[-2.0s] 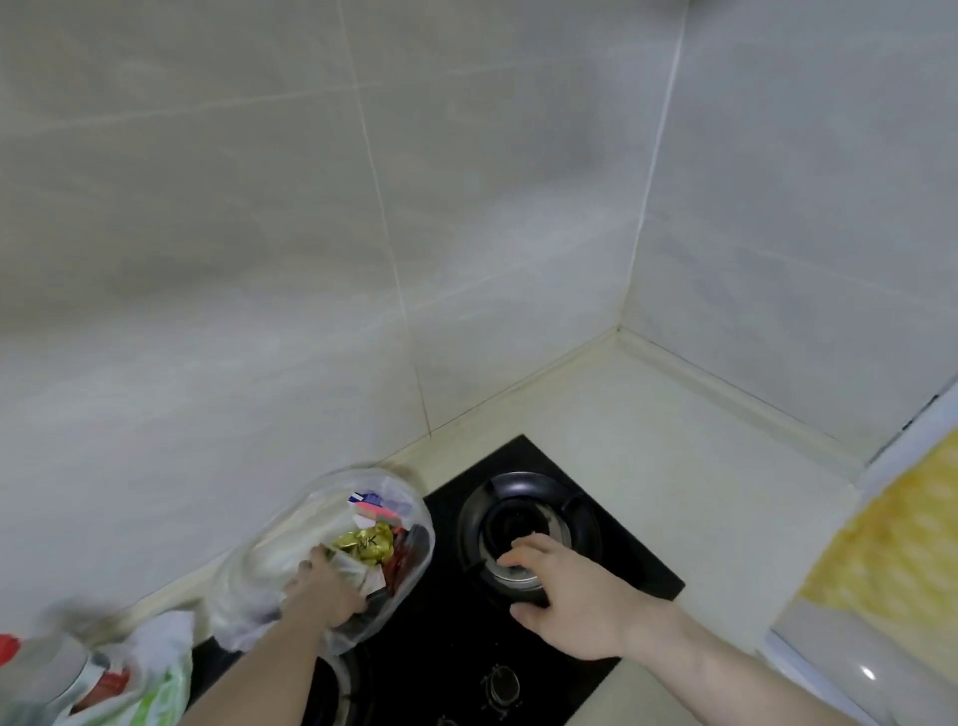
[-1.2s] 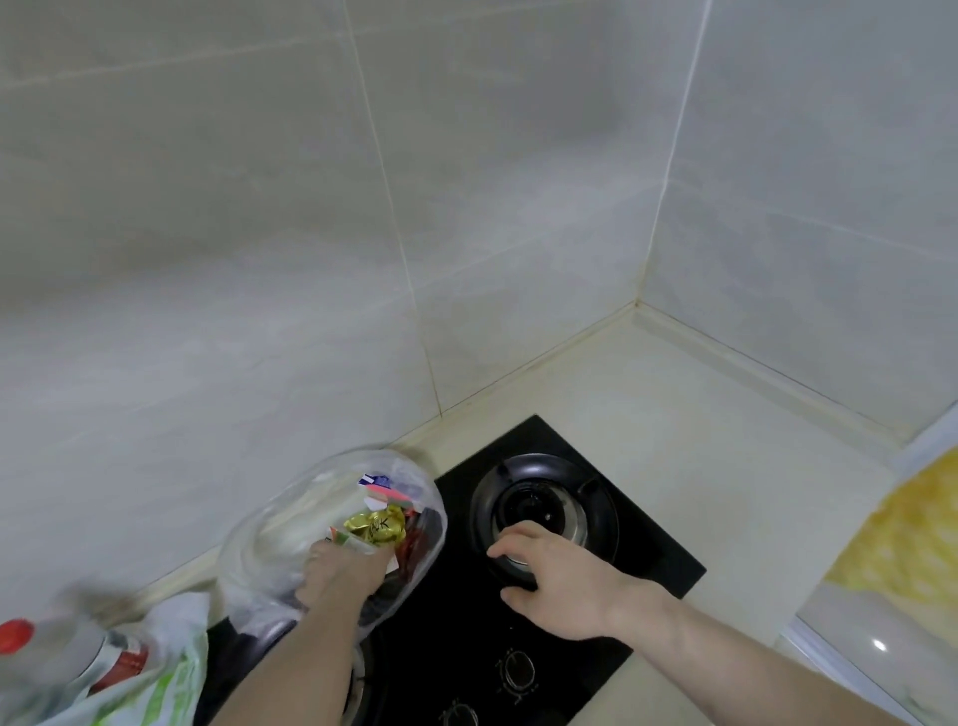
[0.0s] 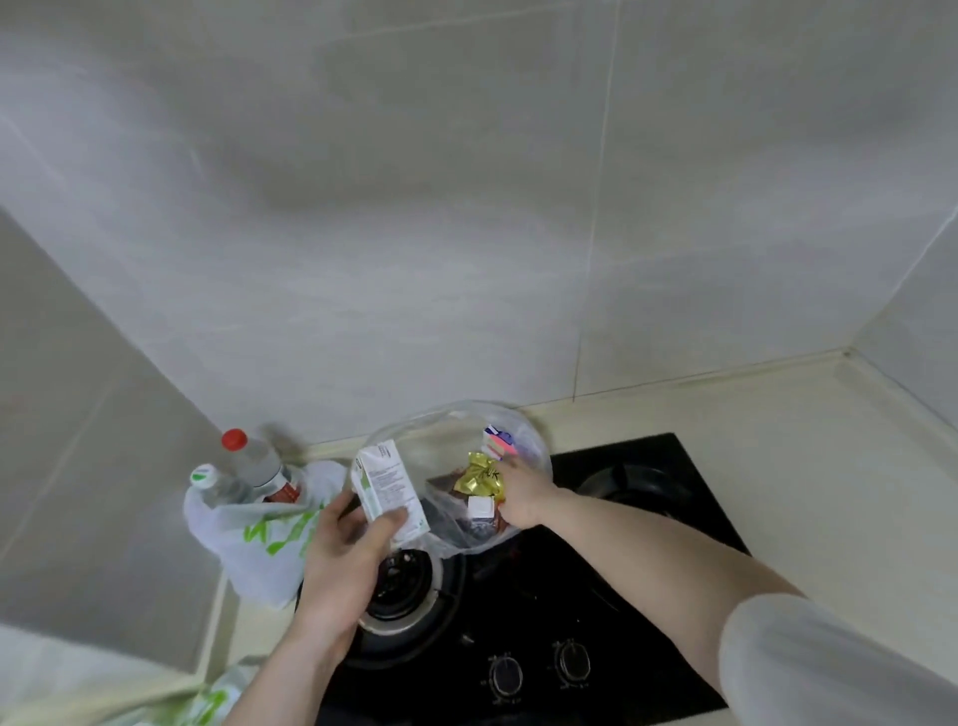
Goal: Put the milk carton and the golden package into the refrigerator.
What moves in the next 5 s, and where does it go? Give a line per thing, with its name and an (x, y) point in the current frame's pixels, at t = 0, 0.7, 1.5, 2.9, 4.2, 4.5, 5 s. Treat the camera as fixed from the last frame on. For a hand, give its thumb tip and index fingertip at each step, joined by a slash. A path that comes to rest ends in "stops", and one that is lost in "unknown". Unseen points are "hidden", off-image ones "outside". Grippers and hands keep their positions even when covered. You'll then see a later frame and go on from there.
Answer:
small white and green milk carton: (389, 491) (387, 503) (920, 624) hidden hidden hidden hidden
golden foil package: (479, 477) (485, 478) outside hidden hidden hidden hidden
left hand: (408, 512)/(369, 488) (407, 530)/(372, 487) outside unknown
right hand: (506, 506)/(497, 476) (499, 504)/(493, 449) outside unknown

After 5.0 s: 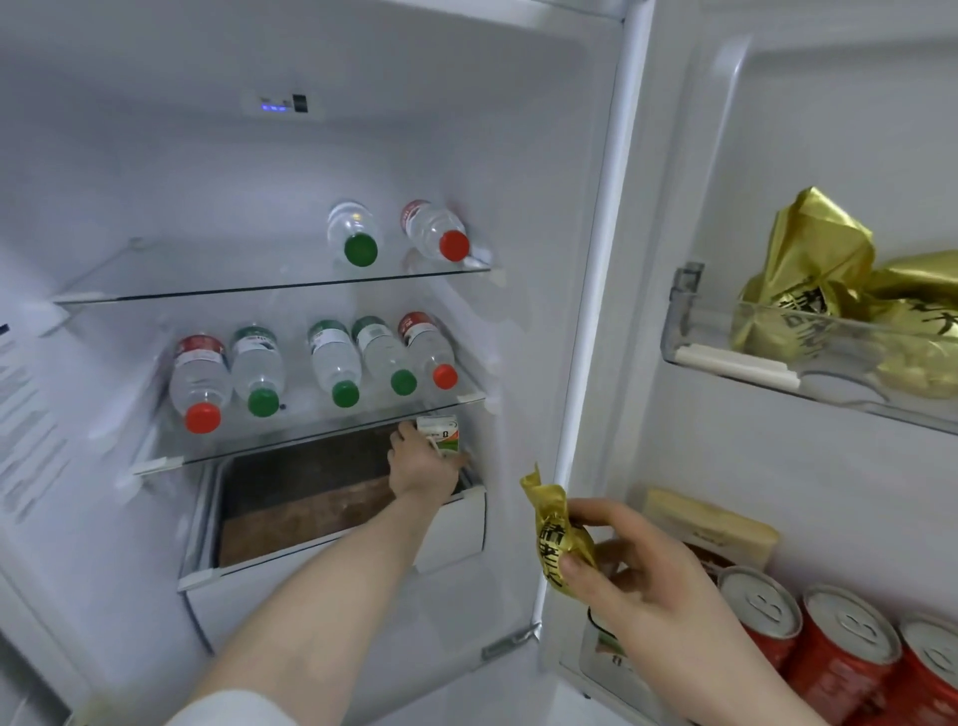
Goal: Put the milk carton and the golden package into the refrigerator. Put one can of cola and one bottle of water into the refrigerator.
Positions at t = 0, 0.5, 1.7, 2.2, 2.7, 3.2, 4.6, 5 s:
small white and green milk carton: (440, 439) (436, 445) hidden hidden (472, 498) (472, 498) hidden hidden
golden foil package: (555, 534) (492, 508) outside (825, 254) outside hidden hidden hidden
left hand: (467, 455)/(406, 427) (446, 477)/(442, 463) (714, 407)/(816, 292) (734, 442)/(834, 290) (591, 586)/(740, 413) outside unknown
right hand: (561, 559)/(558, 513) (495, 532)/(483, 490) outside (844, 234)/(815, 227) outside outside unknown

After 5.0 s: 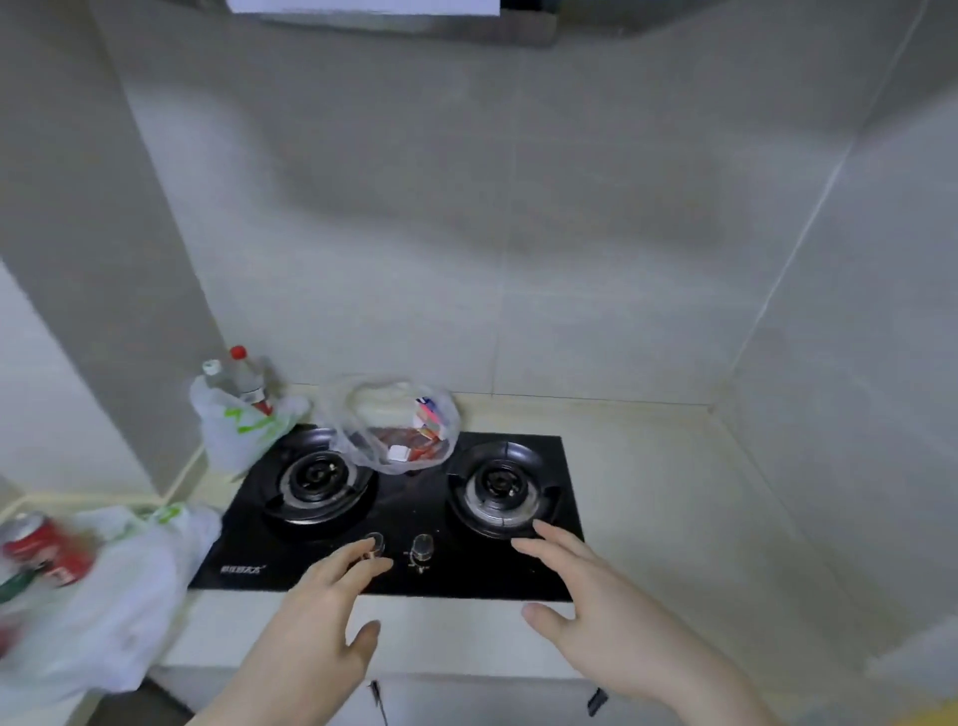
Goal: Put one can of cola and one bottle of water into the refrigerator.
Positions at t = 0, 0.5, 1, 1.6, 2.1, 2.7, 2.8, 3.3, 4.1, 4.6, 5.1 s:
red cola can: (48, 548) (48, 548) (48, 548) (48, 548) (31, 553) (59, 528) (88, 517) (309, 494) outside hidden hidden
water bottle with white cap and red-white label: hidden outside outside outside outside outside outside (207, 470) outside hidden hidden
left hand: (379, 625)/(396, 558) (243, 584)/(249, 527) (31, 611)/(22, 560) outside outside outside outside (204, 450)/(215, 425) outside unknown
right hand: (526, 599)/(511, 531) (381, 512)/(358, 473) (228, 511)/(203, 483) (18, 550)/(11, 504) (25, 559)/(22, 516) (35, 534)/(57, 495) (63, 524)/(85, 484) (291, 507)/(313, 455) outside unknown

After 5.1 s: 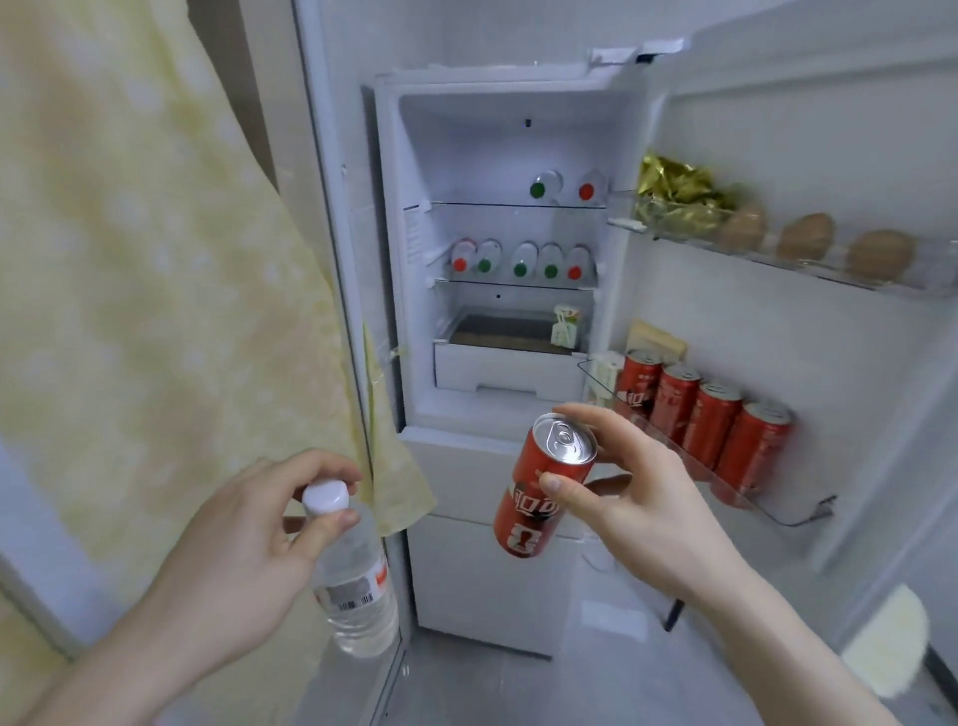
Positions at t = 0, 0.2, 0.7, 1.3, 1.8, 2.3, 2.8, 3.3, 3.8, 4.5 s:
red cola can: (543, 485) (629, 442) (762, 410) (757, 455) (759, 439) (682, 415) hidden hidden hidden hidden
water bottle with white cap and red-white label: (350, 573) (431, 509) (562, 429) (603, 422) (598, 413) (478, 326) (461, 234) (492, 179) (495, 173) (509, 174)
left hand: (354, 514)/(365, 482) (425, 468)/(434, 444) (558, 392)/(565, 372) (601, 390)/(605, 372) (587, 380)/(594, 366) (492, 323)/(496, 304) (473, 249)/(468, 226) (422, 185)/(416, 139) (422, 192)/(407, 133) (419, 192)/(405, 135)
right hand: (547, 481)/(555, 414) (634, 434)/(648, 374) (753, 400)/(772, 351) (742, 463)/(745, 423) (734, 443)/(751, 390) (512, 359)/(484, 406) (476, 220)/(461, 239) (482, 167)/(496, 181) (495, 178)/(503, 184) (516, 181)/(523, 179)

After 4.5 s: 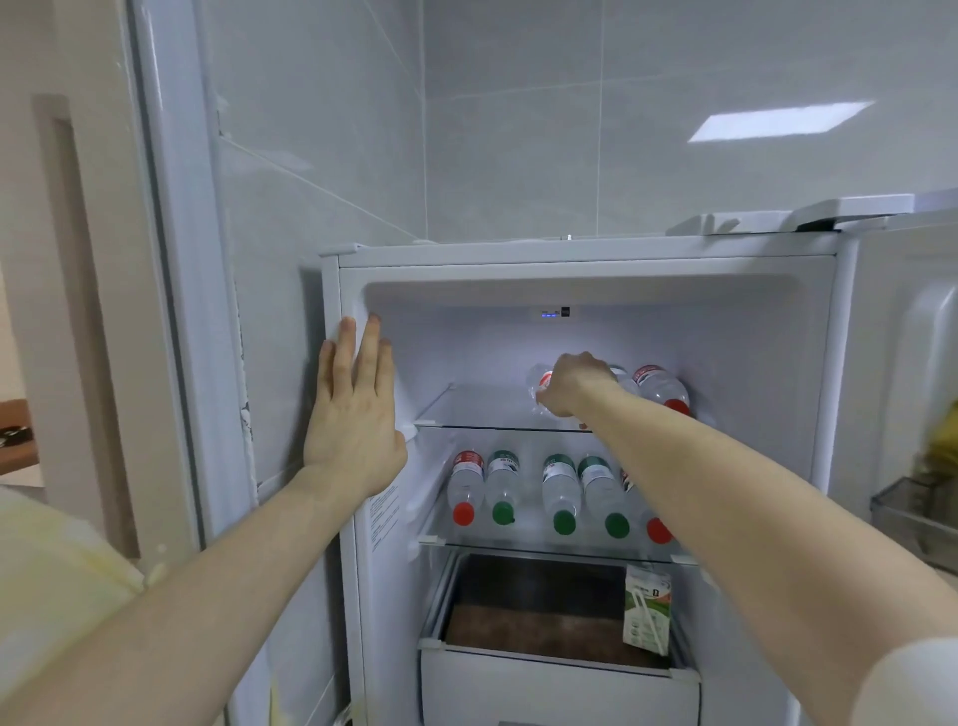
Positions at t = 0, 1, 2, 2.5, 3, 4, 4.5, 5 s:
water bottle with white cap and red-white label: (551, 391) (569, 397) stops
left hand: (397, 425)/(376, 339) (298, 683)/(284, 537) unknown
right hand: (554, 392)/(565, 388) (450, 579)/(452, 515) unknown

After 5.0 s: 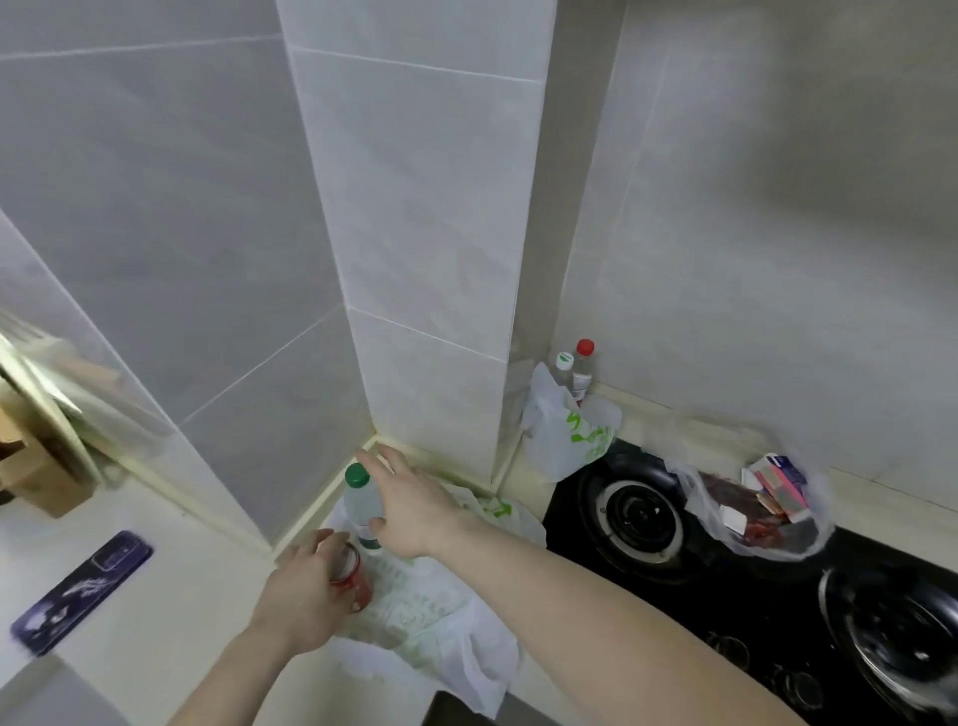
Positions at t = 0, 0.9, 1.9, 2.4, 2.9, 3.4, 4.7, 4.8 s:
red cola can: (349, 576) (402, 525) hidden hidden hidden hidden hidden hidden
water bottle with green cap and green label: (364, 506) (516, 530) hidden hidden hidden hidden hidden hidden
left hand: (355, 592)/(345, 537) (415, 560)/(420, 501) unknown
right hand: (376, 518)/(361, 448) (526, 519)/(531, 493) unknown

